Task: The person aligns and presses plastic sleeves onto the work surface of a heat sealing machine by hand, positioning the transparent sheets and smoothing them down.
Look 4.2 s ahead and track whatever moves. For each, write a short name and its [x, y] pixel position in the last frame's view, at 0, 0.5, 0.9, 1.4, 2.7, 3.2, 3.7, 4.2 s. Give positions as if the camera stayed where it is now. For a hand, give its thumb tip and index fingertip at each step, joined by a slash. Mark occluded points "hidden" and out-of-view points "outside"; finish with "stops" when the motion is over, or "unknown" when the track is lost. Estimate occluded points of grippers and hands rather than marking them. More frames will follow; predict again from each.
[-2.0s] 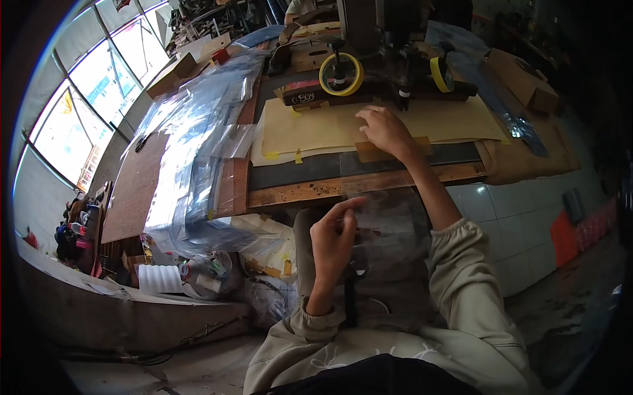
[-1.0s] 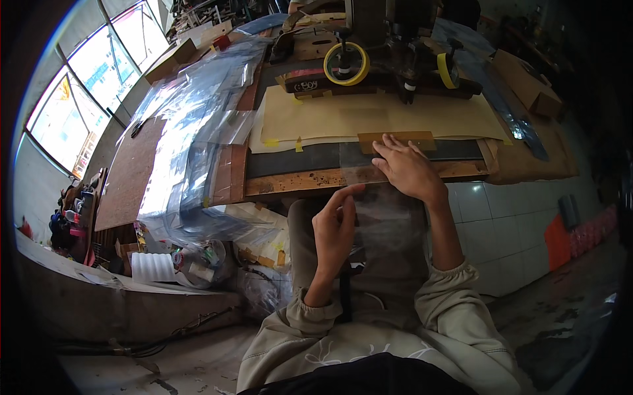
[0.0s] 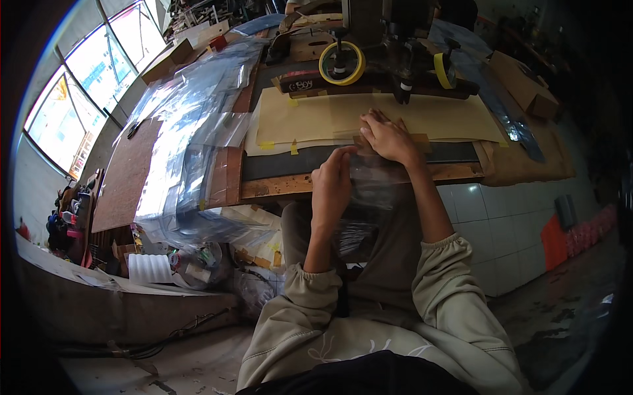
transparent plastic sleeve: [374, 168] [373, 169] [373, 168] [374, 169] [374, 169] [358, 164] stops
right hand: [364, 129]/[366, 117] [364, 128]/[365, 116] [364, 126]/[365, 114] [363, 129]/[365, 118] [367, 127]/[367, 118] [358, 164]/[366, 145] stops

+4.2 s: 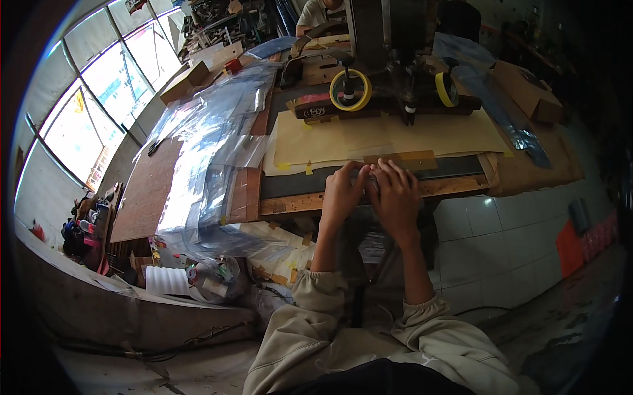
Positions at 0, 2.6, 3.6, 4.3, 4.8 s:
transparent plastic sleeve: [369, 186] [367, 185] [362, 179] [385, 203] [379, 203]
left hand: [367, 168]/[362, 169] [366, 170]/[365, 169] [350, 170]/[358, 166] [358, 219]/[346, 188] [351, 216]/[335, 184]
right hand: [368, 183]/[377, 167] [368, 185]/[377, 168] [356, 178]/[369, 164] [412, 233]/[414, 195] [429, 194]/[422, 187]

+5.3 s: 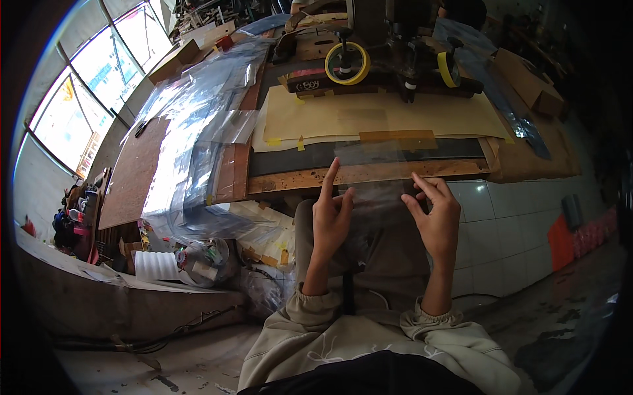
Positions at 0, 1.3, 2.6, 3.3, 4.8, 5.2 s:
transparent plastic sleeve: [374, 180] [378, 176] [375, 194] [385, 203] [372, 180] [373, 178]
left hand: [351, 191]/[331, 158] [353, 195]/[338, 164] [351, 192]/[335, 169] [356, 203]/[346, 172] [356, 184]/[341, 164] [355, 177]/[346, 161]
right hand: [404, 200]/[416, 174] [397, 183]/[415, 168] [410, 203]/[415, 210] [455, 198]/[451, 222] [340, 136]/[361, 116] [342, 132]/[362, 112]

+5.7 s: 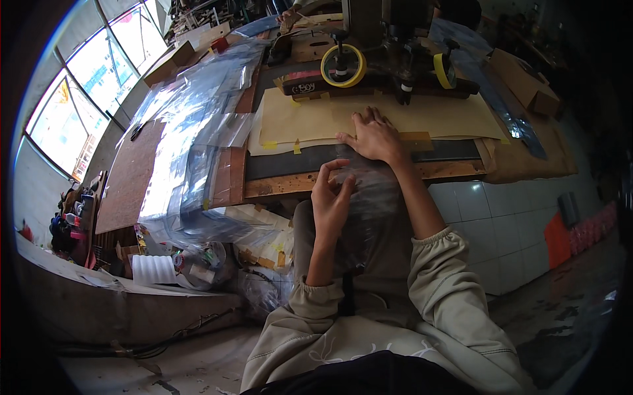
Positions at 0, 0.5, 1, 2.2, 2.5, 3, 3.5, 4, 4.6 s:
transparent plastic sleeve: [370, 180] [370, 182] [357, 182] [356, 182] [356, 182] [356, 182] [356, 183] [357, 183] [366, 179]
right hand: [338, 136]/[357, 113] [348, 145]/[363, 124] [352, 162]/[361, 149] [354, 162]/[360, 150] unknown

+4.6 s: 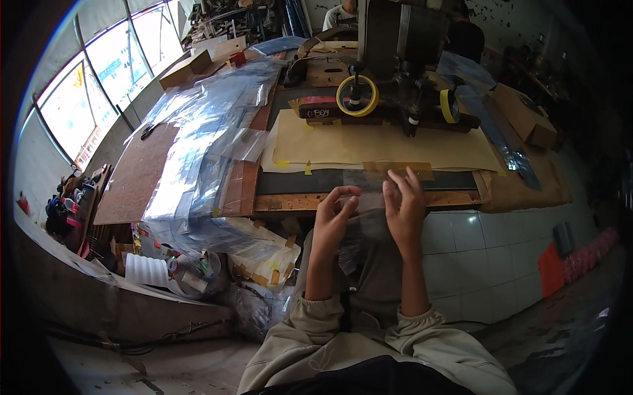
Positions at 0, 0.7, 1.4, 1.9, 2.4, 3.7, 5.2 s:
transparent plastic sleeve: [371, 202] [380, 225] [386, 242] [386, 241] [384, 207] [378, 198] [375, 196]
left hand: [356, 199]/[358, 191] [358, 221]/[361, 212] [368, 251]/[370, 242] [367, 246]/[367, 239] [362, 201]/[362, 198] [357, 188]/[356, 182] [358, 184]/[358, 180]
right hand: [382, 185]/[390, 172] [399, 193]/[404, 190] [379, 147]/[372, 141] [370, 187]/[378, 172] [365, 160]/[372, 149] [362, 147]/[367, 137] [360, 144]/[364, 135]

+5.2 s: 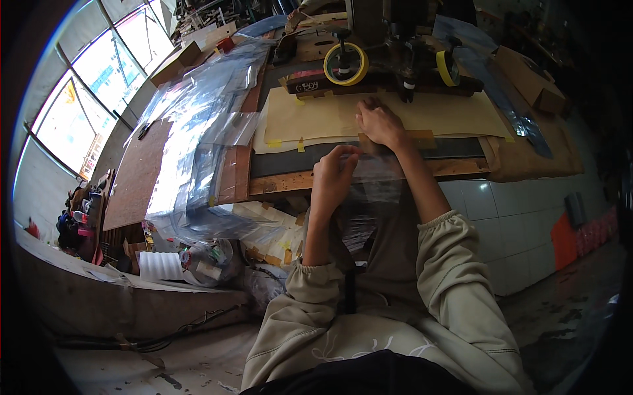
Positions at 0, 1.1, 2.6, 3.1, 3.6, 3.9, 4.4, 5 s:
right hand: [356, 115]/[361, 106] [366, 171]/[373, 148] [366, 169]/[374, 152] unknown

